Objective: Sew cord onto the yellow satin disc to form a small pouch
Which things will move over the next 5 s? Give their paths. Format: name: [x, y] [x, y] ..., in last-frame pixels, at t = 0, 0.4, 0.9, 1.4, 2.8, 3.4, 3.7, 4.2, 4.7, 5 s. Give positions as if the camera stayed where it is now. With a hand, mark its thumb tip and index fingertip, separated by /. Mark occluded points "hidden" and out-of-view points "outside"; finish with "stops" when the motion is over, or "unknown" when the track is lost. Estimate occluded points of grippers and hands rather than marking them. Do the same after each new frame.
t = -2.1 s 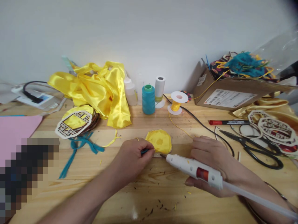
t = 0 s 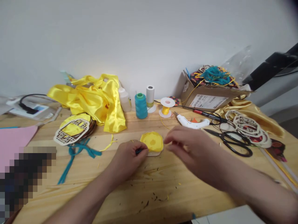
teal tassel: [138, 151] [138, 151] [134, 154] hidden hidden hidden hidden hidden [148, 163] [149, 160]
left hand: [146, 149]/[149, 154] [146, 149]/[150, 153] [145, 151]/[150, 152] [147, 160]/[150, 160] [150, 159]/[148, 165] [151, 160]/[149, 162] [150, 159]/[149, 162] [150, 159]/[149, 161] [154, 163]/[152, 161] [143, 157]/[151, 152]
right hand: [173, 143]/[168, 142] [158, 150]/[156, 151] [158, 147]/[155, 152] [158, 148]/[156, 151] [157, 150]/[158, 154] [154, 147]/[159, 154] [156, 148]/[157, 152] [157, 148]/[157, 152] [157, 151]/[157, 152] [156, 151]/[156, 152]

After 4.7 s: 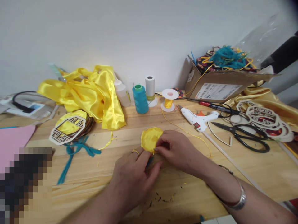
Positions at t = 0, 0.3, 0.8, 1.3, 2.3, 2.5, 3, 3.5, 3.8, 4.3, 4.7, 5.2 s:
teal tassel: [149, 162] [150, 159] [149, 158] [149, 159] [149, 162] [153, 162] [151, 162] [148, 175] stops
left hand: [156, 161]/[154, 159] [143, 156]/[152, 150] [142, 159]/[153, 154] [142, 156]/[152, 152] [146, 164]/[146, 167] [151, 167]/[155, 169] [146, 164]/[145, 170] [148, 154]/[154, 156] [148, 151]/[152, 152] [145, 147]/[149, 145] [145, 149]/[148, 145] [144, 148]/[151, 140]
right hand: [159, 148]/[159, 149] [158, 148]/[158, 149] [158, 147]/[159, 149] [156, 149]/[160, 149] [159, 148]/[159, 150] [159, 148]/[159, 151] [158, 148]/[158, 151] [160, 145]/[160, 149] [157, 149]/[158, 151] [159, 143]/[159, 142] [158, 150]/[154, 138] [161, 143]/[154, 133]

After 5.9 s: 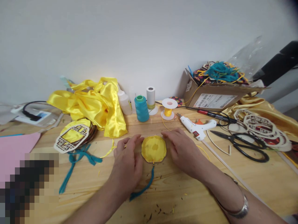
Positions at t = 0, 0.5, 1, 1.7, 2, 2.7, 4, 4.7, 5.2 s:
yellow satin disc: [154, 149] [155, 158] stops
left hand: [137, 153]/[141, 136] [135, 153]/[139, 135] [141, 154]/[145, 137] [144, 157]/[149, 140] [146, 159]/[150, 143] [141, 155]/[146, 138] [139, 157]/[146, 137] [140, 153]/[144, 137] [142, 156]/[144, 138]
right hand: [171, 143]/[161, 135] [166, 149]/[156, 140] [165, 155]/[154, 144] [178, 151]/[171, 161] [178, 155]/[174, 165] [175, 152]/[167, 160] [170, 151]/[163, 158] [177, 152]/[171, 161] [179, 155]/[174, 165]

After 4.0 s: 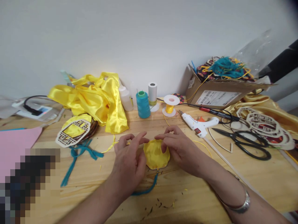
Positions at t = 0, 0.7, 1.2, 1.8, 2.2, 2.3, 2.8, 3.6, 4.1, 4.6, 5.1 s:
white spool of yellow cord: [170, 106] [170, 106] [170, 106] [170, 106] [170, 106] [170, 106] [170, 106] [170, 106] [170, 106] [168, 108] [238, 134]
length of yellow cord: [203, 143] [203, 143] [203, 143] [203, 143] [203, 143] [203, 143] [198, 140] [151, 159] [144, 148] [137, 142] [118, 133]
left hand: [140, 153]/[147, 133] [141, 149]/[145, 133] [143, 151]/[146, 134] [147, 153]/[148, 159] [143, 152]/[138, 169] [141, 151]/[136, 169] [140, 152]/[134, 170] [150, 150]/[155, 159] [146, 144]/[148, 152] [141, 144]/[141, 148] [121, 135]/[114, 144]
right hand: [171, 147]/[164, 154] [179, 148]/[172, 157] [180, 151]/[175, 161] [162, 150]/[161, 153] [157, 158]/[157, 161] [154, 167]/[155, 167] [214, 153]/[206, 150] [157, 164]/[156, 173] [172, 117]/[168, 115] [166, 103]/[168, 98] [246, 106]/[220, 112]

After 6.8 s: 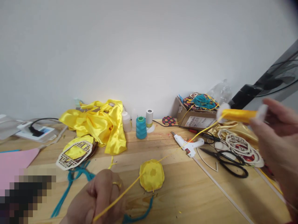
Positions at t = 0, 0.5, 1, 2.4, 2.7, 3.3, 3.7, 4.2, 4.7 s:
white spool of yellow cord: [241, 116] [161, 127] hidden [162, 128] [162, 128] [162, 128] [162, 128] [160, 128] [197, 136]
length of yellow cord: [107, 183] [111, 206] [133, 156] [154, 133] [152, 135] [154, 138] [153, 139] [149, 141] [138, 141]
right hand: [244, 116]/[262, 99] [160, 125]/[160, 121] [152, 131]/[149, 123] [160, 118]/[157, 115] [160, 117]/[158, 113] [164, 115]/[158, 110] [164, 131]/[162, 135] [156, 128]/[156, 116] [211, 134]/[190, 119]

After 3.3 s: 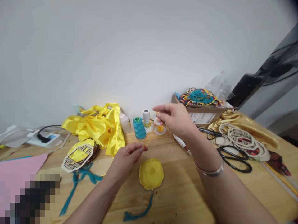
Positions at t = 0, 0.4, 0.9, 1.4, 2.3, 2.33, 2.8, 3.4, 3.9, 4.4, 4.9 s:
white spool of yellow cord: [160, 127] [160, 127] [158, 127] [190, 133] [239, 86] [232, 83] [159, 124] stops
length of yellow cord: [150, 138] [148, 139] [146, 141] [132, 142] [119, 156] [119, 155] [141, 180] [141, 151] [144, 151] [144, 142] [143, 139]
left hand: [147, 147]/[148, 149] [144, 145]/[146, 148] [141, 145]/[145, 148] [116, 136]/[113, 138] [109, 140]/[108, 144] [113, 144]/[111, 149] [134, 177]/[134, 182] [141, 152]/[142, 159] [144, 151]/[145, 161] [141, 145]/[145, 145] [139, 145]/[140, 141]
right hand: [157, 114]/[152, 110] [156, 131]/[154, 135] [153, 128]/[153, 115] [202, 130]/[182, 117] [268, 77]/[250, 77] [256, 78]/[245, 74] [163, 124]/[155, 117] [142, 134]/[134, 135] [148, 150]/[149, 158] [145, 140]/[148, 148] [146, 139]/[149, 147]

